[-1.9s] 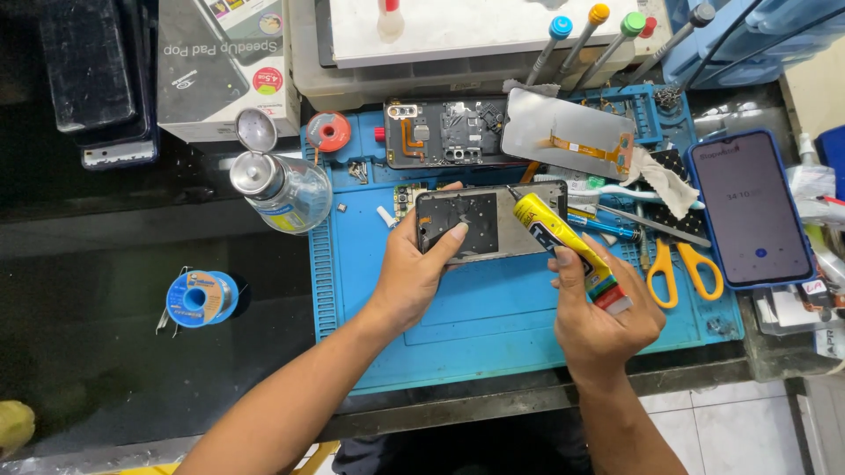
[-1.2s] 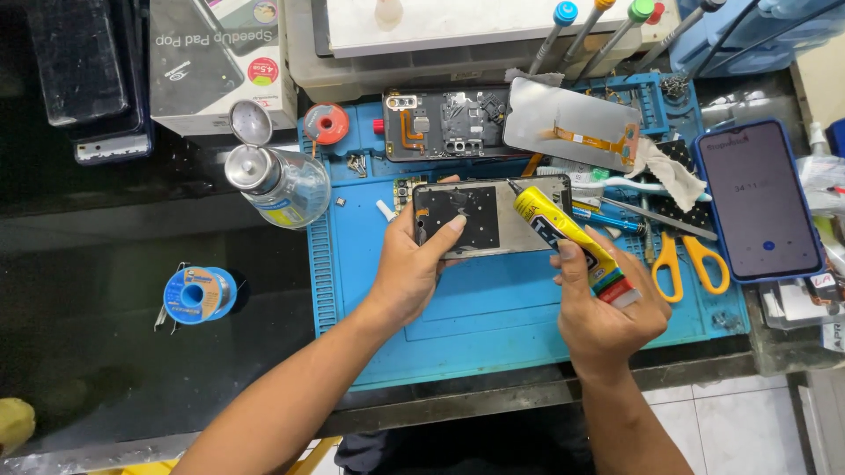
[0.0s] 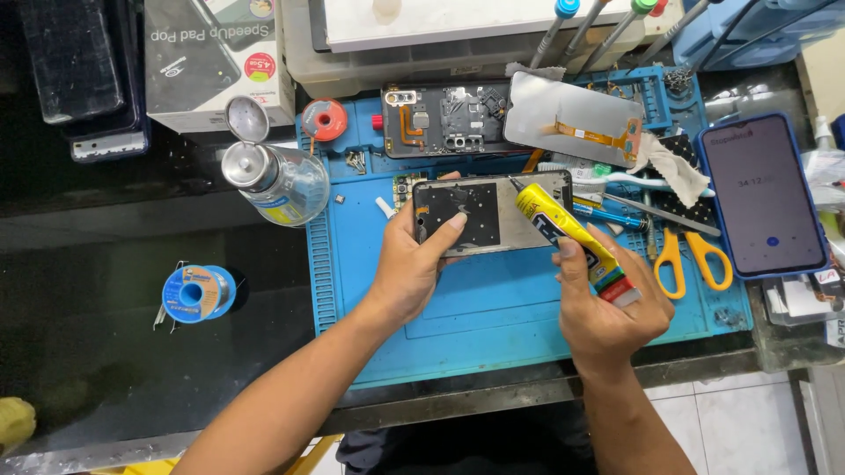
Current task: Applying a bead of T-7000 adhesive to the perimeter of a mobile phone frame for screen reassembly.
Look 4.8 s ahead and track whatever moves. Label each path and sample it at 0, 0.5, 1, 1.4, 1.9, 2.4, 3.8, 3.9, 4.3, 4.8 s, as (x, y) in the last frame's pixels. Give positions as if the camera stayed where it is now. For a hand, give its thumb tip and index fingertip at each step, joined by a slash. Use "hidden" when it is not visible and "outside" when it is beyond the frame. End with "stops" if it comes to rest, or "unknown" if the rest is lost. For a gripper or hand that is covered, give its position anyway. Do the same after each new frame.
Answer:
right hand: (567, 240)/(593, 228) (570, 240)/(599, 229) (569, 239)/(595, 229) (572, 236)/(595, 227) (574, 239)/(599, 229) (572, 238)/(597, 229) (580, 239)/(605, 229) (579, 238)/(605, 228) (579, 237)/(605, 228) (586, 235)/(612, 226)

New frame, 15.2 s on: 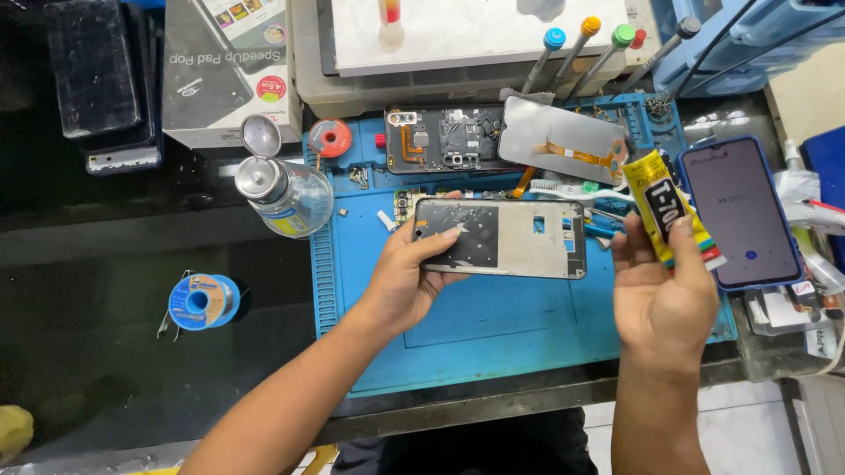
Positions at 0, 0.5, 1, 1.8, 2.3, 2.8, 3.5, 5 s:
black and silver phone frame: (499, 237) (493, 235) (492, 241) (502, 248) (495, 241) (478, 239) stops
yellow T-7000 adhesive tube: (667, 208) (601, 152) (594, 162) (591, 163) (628, 159) (610, 247) (581, 248) (581, 247)
left hand: (455, 233)/(458, 199) (440, 229)/(443, 191) (436, 229)/(433, 190) (427, 226)/(439, 204) (456, 245)/(436, 206) (452, 247)/(424, 209) stops
right hand: (683, 222)/(670, 211) (623, 170)/(603, 160) (614, 179)/(593, 169) (611, 177)/(593, 172) (643, 176)/(641, 168) (604, 240)/(622, 241) (569, 241)/(593, 236) (569, 242)/(593, 237)

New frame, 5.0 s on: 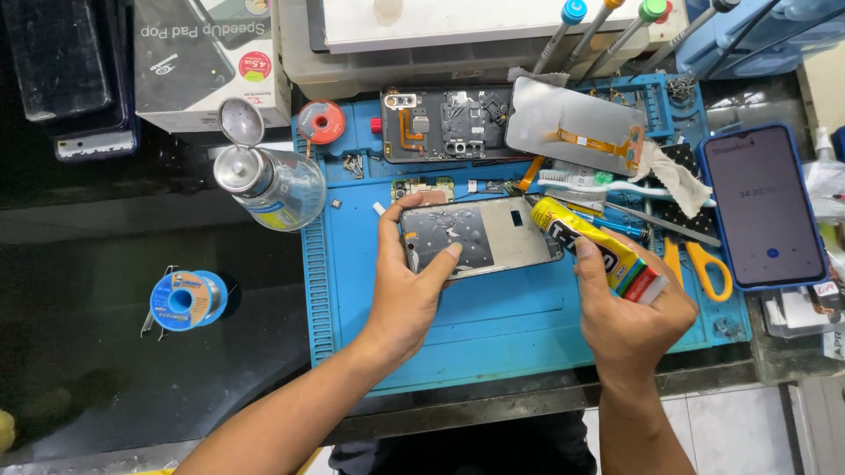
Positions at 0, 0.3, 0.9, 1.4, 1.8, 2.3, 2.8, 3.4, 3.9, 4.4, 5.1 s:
black and silver phone frame: (482, 237) (482, 237) (506, 264) (493, 238) (471, 229) (425, 205) (415, 196) (420, 195) stops
yellow T-7000 adhesive tube: (594, 247) (595, 247) (673, 210) (618, 189) (593, 187) (628, 232) (586, 261) (551, 297) (539, 292) stops
left hand: (456, 246)/(424, 200) (456, 246)/(425, 200) (466, 257)/(441, 177) (440, 239)/(440, 198) (480, 260)/(452, 218) (438, 221)/(408, 194) (430, 211)/(413, 190) (433, 212)/(418, 192) (436, 213)/(423, 193) stops
right hand: (581, 240)/(607, 236) (583, 240)/(607, 237) (691, 221)/(676, 203) (641, 205)/(624, 195) (613, 201)/(596, 190) (640, 237)/(632, 228) (589, 261)/(598, 250) (543, 299)/(558, 283) (532, 292)/(542, 279) stops

